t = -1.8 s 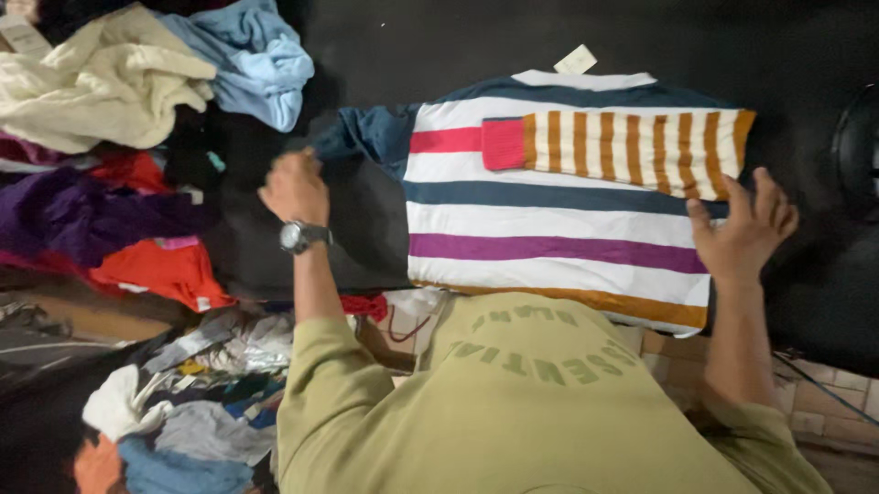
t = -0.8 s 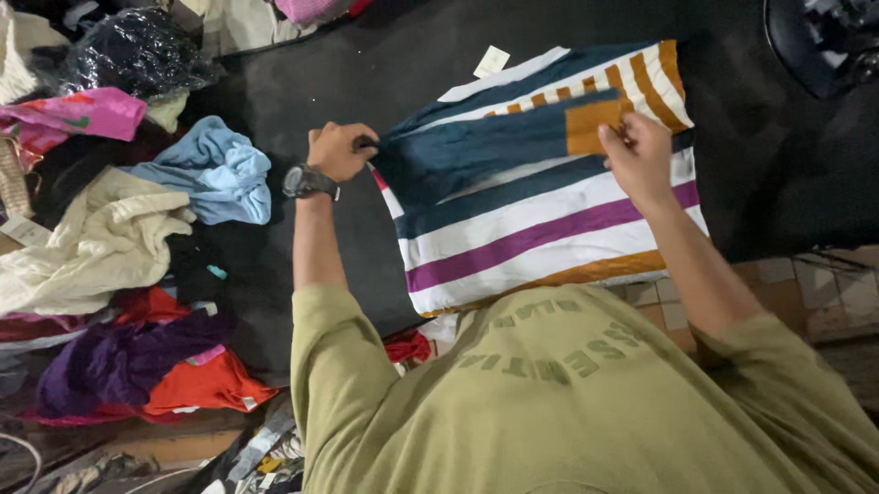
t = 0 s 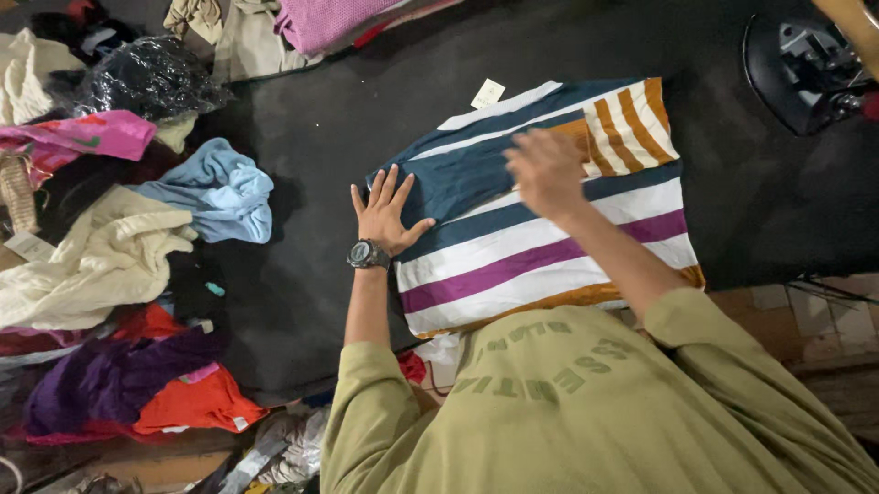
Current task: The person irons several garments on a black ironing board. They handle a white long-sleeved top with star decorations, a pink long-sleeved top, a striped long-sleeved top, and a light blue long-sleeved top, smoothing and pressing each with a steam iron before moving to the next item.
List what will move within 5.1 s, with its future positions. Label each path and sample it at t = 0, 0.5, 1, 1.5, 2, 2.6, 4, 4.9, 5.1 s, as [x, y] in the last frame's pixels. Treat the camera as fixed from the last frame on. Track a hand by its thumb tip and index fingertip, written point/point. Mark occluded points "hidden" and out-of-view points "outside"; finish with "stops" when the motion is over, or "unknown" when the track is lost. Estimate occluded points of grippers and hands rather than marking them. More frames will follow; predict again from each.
striped long-sleeved top with hearts: [533, 213] [528, 209] [532, 220] [529, 174] [532, 172] [524, 173] [525, 183] stops
steam iron with wooden handle: [810, 69] [810, 69] [810, 69] [810, 69] [810, 69] [810, 69] [792, 93] [610, 132] [624, 235]
left hand: [435, 223]/[411, 175] [436, 300]/[417, 256] [424, 316]/[430, 304] [412, 214]/[395, 216] [402, 148]/[393, 152] [398, 172]/[372, 173] [402, 288]/[394, 280] [395, 284]/[385, 278] [392, 254]/[383, 252]
right hand: [509, 166]/[508, 148] [618, 270]/[610, 240] [690, 242]/[693, 227] [640, 138]/[659, 135] [630, 83]/[642, 81] [638, 112]/[659, 100] [826, 81]/[869, 71] [626, 124]/[629, 99] [675, 239]/[646, 214]

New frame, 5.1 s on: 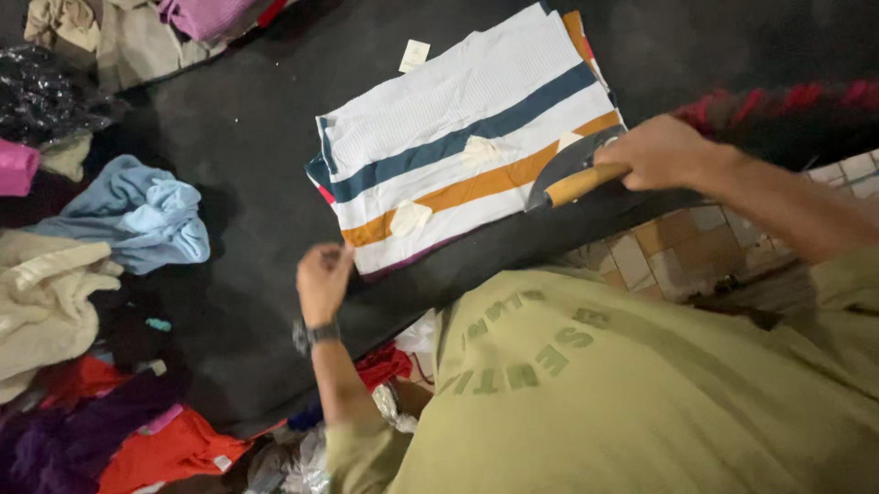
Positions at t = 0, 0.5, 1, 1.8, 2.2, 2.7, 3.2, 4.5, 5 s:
striped long-sleeved top with hearts: [464, 144] [455, 145] [467, 147] [467, 147] [467, 147] [467, 147] [467, 147] hidden [452, 109]
steam iron with wooden handle: [580, 172] [513, 88] [359, 144] [386, 270] [433, 83] [482, 223] [542, 75] [718, 26] [718, 26]
left hand: [349, 245]/[339, 246] [332, 119]/[316, 116] [296, 135]/[289, 139] [298, 264]/[300, 261] [398, 248]/[366, 216] [395, 254]/[359, 221] [392, 251]/[352, 222] [468, 189]/[438, 174] [372, 236]/[374, 211]
right hand: [625, 172]/[594, 153] [522, 72]/[527, 49] [372, 124]/[356, 109] [416, 293]/[388, 255] [417, 110]/[411, 53] [499, 242]/[485, 207] [530, 99]/[546, 46] unknown

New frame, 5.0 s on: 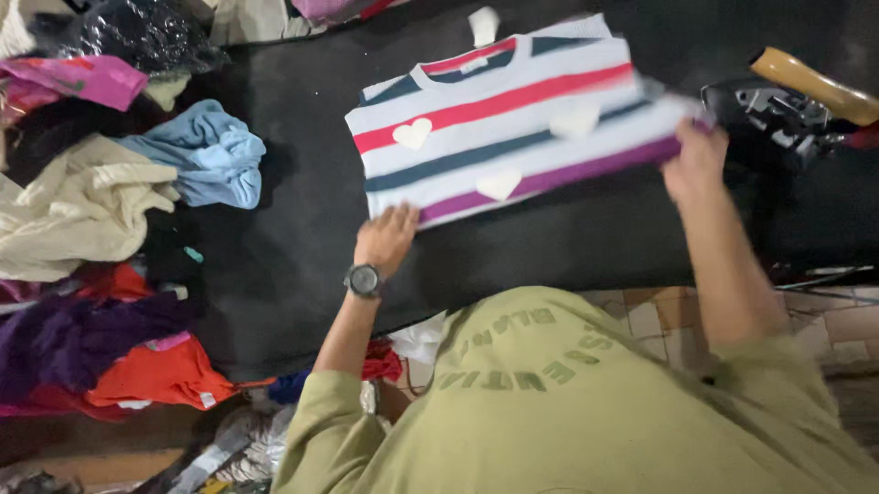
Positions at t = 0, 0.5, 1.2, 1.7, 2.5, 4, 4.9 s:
striped long-sleeved top with hearts: [511, 126] [510, 153] [510, 153] [510, 153] [510, 172] [523, 166] [523, 166]
steam iron with wooden handle: [783, 110] [783, 110] [717, 141] [652, 181] [554, 66] [416, 263] [565, 129]
left hand: [405, 227]/[413, 204] [434, 253]/[423, 222] [563, 129]/[564, 114] [639, 71]/[631, 72] [370, 159]/[357, 161] [327, 229]/[329, 220] [422, 247]/[398, 216]
right hand: [684, 110]/[692, 93] [628, 170]/[640, 138] [722, 150]/[757, 137] [667, 203]/[677, 180] [561, 64]/[566, 47] [444, 271]/[384, 244] [559, 153]/[555, 100]

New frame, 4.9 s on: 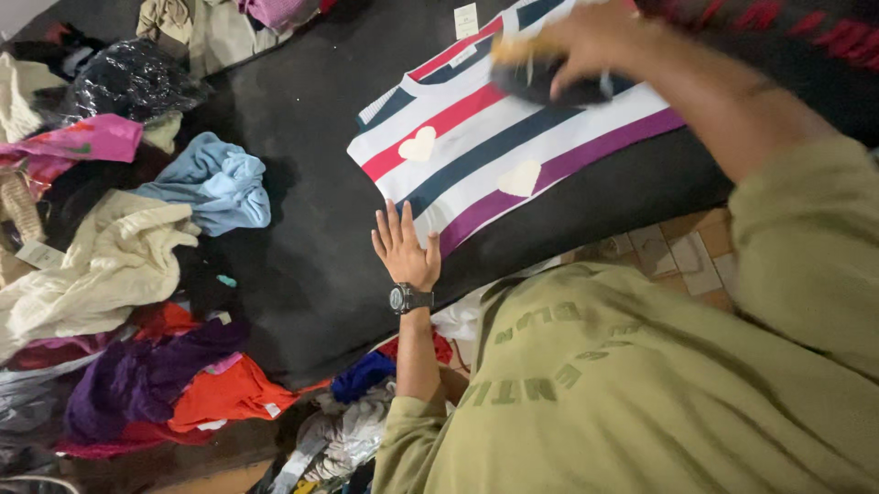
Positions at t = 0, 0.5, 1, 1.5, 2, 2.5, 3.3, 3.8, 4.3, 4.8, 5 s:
striped long-sleeved top with hearts: [494, 126] [494, 126] [494, 126] [512, 115] outside outside stops
steam iron with wooden handle: [549, 69] [585, 185] outside outside stops
light blue long-sleeved top: [217, 185] [217, 185] [217, 185] [217, 185] [217, 185] [217, 185] [246, 226] [325, 183] [453, 174] [415, 192] [455, 162]
left hand: [435, 227]/[405, 202] [432, 232]/[402, 212] [413, 226]/[380, 218] [403, 199]/[409, 199] outside [275, 94]/[235, 92] [600, 248]/[604, 226] [338, 233]/[298, 216] [340, 245]/[322, 226] [248, 238]/[230, 217] [298, 229]/[280, 220]
right hand: [553, 97]/[537, 42] [618, 218]/[597, 181] [718, 17]/outside [674, 61]/[678, 62] outside outside [399, 180]/[393, 225] [524, 117]/[527, 116] [666, 122]/[668, 112] [555, 152]/[546, 141] [691, 45]/[682, 26]

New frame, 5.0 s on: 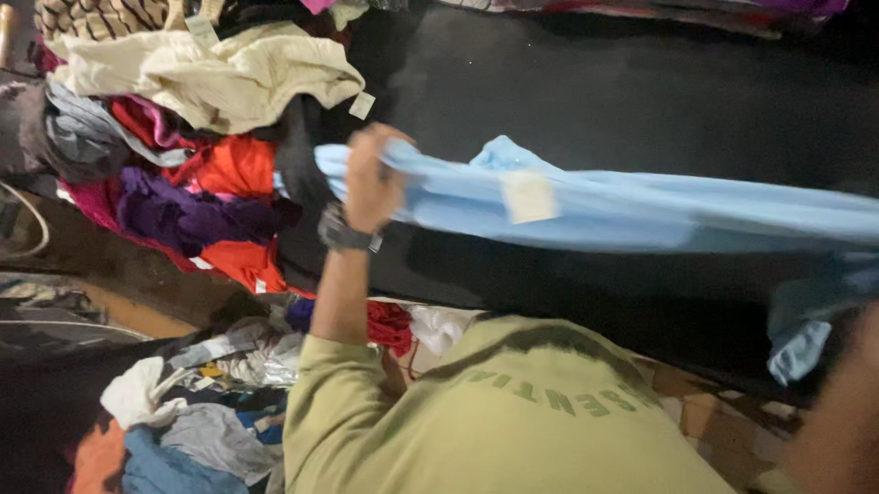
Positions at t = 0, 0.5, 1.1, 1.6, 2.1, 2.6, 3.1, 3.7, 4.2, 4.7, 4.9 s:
light blue long-sleeved top: [577, 203] [686, 322] [669, 200] [637, 193] [616, 239] [619, 203] [619, 222] [616, 219] [615, 204] [611, 238] [611, 240]
left hand: [410, 163]/[405, 146] [404, 221]/[415, 209] [404, 67]/[381, 35] [461, 245]/[445, 238] [404, 318]/[399, 298] [430, 235]/[418, 239] [419, 258]/[398, 255] [548, 117]/[539, 108] [563, 93]/[554, 89] [475, 150]/[465, 136] [495, 150]/[486, 139]
right hand: [820, 250]/[823, 229] [834, 280]/[830, 271] outside [767, 341]/[791, 350] [799, 448]/[820, 440] [840, 352]/[841, 348] [802, 359]/[816, 363] [725, 171]/[730, 167] [733, 112]/[732, 107] outside outside

